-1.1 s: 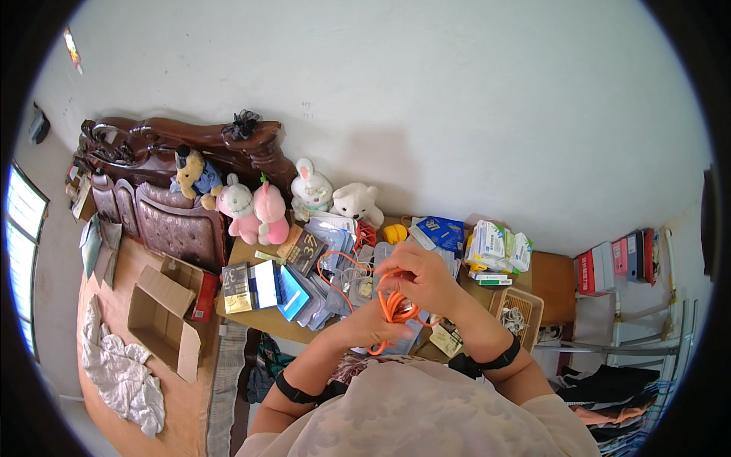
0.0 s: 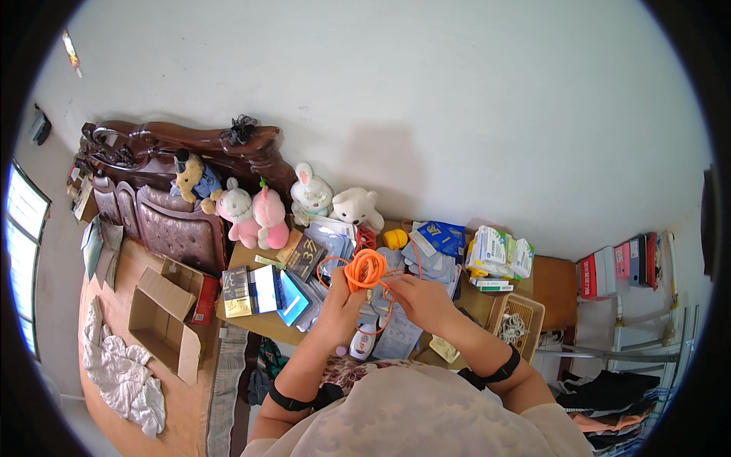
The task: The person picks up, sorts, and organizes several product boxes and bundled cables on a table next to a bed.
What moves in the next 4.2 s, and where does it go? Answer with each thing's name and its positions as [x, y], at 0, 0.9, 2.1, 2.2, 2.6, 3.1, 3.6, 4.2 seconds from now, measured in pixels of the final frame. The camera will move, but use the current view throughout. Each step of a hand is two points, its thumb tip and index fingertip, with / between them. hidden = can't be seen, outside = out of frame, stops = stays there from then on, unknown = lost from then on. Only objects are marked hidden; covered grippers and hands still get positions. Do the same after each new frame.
thick bright orange coiled cable: [365, 270] [386, 293] [411, 260] [417, 260] [470, 284] [500, 320] [492, 350] [513, 344]
thin orange cable: [328, 270] [328, 270] [328, 270] [328, 270] [328, 270] [328, 270] [328, 270] [369, 277]
left hand: [363, 292]/[353, 274] [386, 290]/[381, 273] [401, 298]/[398, 285] [403, 299]/[401, 285] [434, 308]/[435, 293] [478, 347]/[490, 334] [376, 275]/[380, 261] [341, 262]/[336, 263]
right hand: [396, 294]/[390, 285] [395, 280]/[402, 264] [410, 285]/[417, 281] [414, 285]/[419, 281] [451, 293]/[444, 293] [490, 325]/[490, 332] [491, 352]/[499, 352] [416, 295]/[417, 282]

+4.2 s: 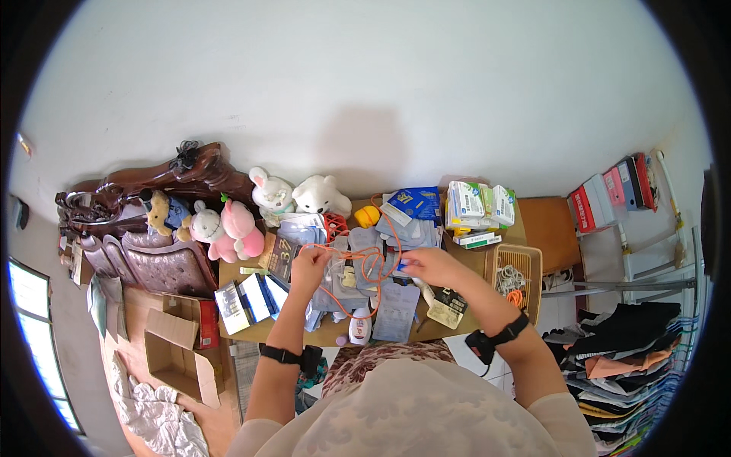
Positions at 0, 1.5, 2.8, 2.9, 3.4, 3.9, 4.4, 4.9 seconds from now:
thin orange cable: [361, 262] [381, 293] [358, 310] [354, 313] [380, 291] [393, 291] [366, 321] [366, 321]
grayish white cable: [342, 274] [327, 266] [305, 270] [306, 267] [270, 286] [244, 285] [290, 276] [319, 266]
left hand: [324, 257]/[320, 259] [290, 247]/[312, 236] [262, 265]/[291, 267] [283, 265]/[313, 263] [222, 263]/[237, 263] [214, 264]/[225, 254] [292, 253]/[298, 255] [305, 260]/[320, 259]
right hand: [405, 273]/[404, 258] [357, 247]/[355, 252] [339, 279]/[340, 291] [332, 272]/[333, 292] [368, 266]/[377, 271] [382, 265]/[381, 257] [348, 282]/[351, 277] [344, 276]/[350, 271]

